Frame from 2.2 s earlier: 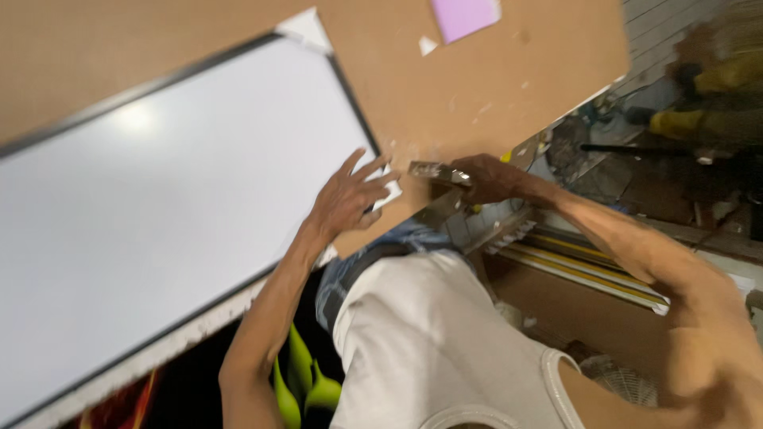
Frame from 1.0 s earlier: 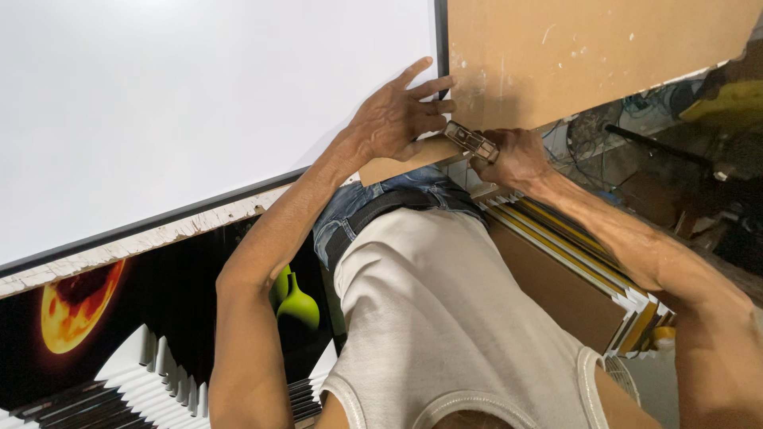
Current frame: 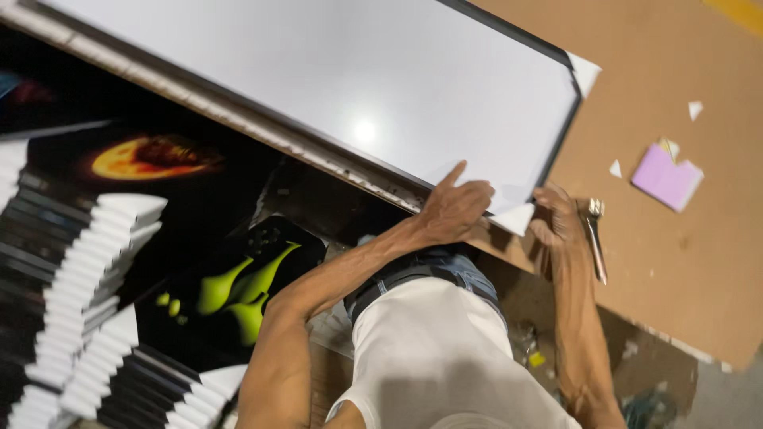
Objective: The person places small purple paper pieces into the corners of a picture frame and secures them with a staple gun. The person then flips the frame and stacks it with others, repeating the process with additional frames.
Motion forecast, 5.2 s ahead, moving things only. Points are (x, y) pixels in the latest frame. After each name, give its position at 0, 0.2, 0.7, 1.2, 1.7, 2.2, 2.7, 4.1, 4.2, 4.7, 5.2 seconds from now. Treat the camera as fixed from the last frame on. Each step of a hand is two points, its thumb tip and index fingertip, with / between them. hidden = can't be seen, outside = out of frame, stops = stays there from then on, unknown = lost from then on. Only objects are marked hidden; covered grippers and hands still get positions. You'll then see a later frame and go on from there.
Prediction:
black picture frame with white corners and ocean print: (328, 77) (418, 72) (481, 118) (373, 171) (304, 221) (276, 251) (217, 291) (247, 257) stops
left hand: (485, 217)/(487, 199) (501, 210)/(501, 189) (408, 149)/(445, 145) (386, 264)/(328, 240) (241, 345)/(193, 357) (243, 338)/(193, 357) (245, 337)/(188, 355) (232, 257)/(201, 269) (253, 192)/(230, 190) (256, 61)/(252, 53) (132, 55)/(128, 52)
right hand: (539, 188)/(538, 177) (571, 150)/(574, 145) (645, 144)/(654, 121) (425, 156)/(410, 108) (287, 237)/(264, 221) (234, 285)/(215, 262) (177, 360)/(159, 328) (410, 194)/(405, 187) (428, 194)/(425, 189) outside outside

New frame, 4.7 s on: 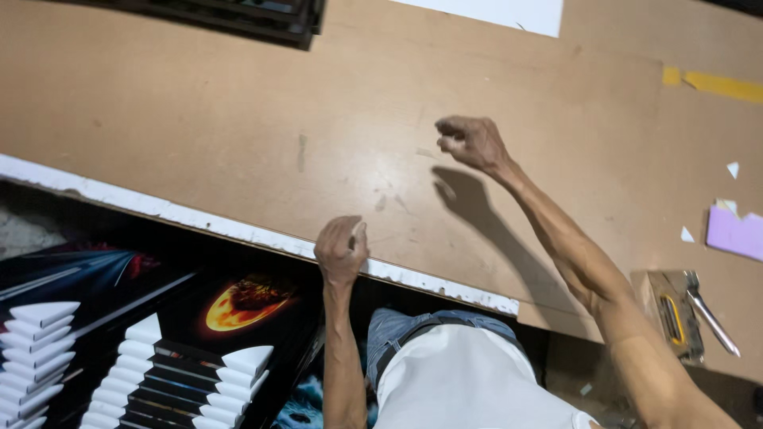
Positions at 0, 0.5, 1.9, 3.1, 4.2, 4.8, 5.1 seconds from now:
black picture frame with blue-purple print: hidden outside (463, 169) (400, 175) (382, 210) stops
notched purple paper corner piece: (736, 232) (736, 232) (736, 232) (736, 232) (681, 226) (612, 183) (601, 197)
left hand: (358, 227)/(355, 222) (263, 242)/(259, 240) (380, 151)/(384, 146) (433, 124)/(398, 116) (601, 227)/(601, 212) (612, 158)/(606, 157) (583, 181)/(578, 181)
right hand: (442, 140)/(439, 125) outside (735, 242)/(745, 213) (713, 292)/(755, 291) (651, 243)/(695, 235) (626, 197)/(633, 188) (607, 212)/(607, 209)

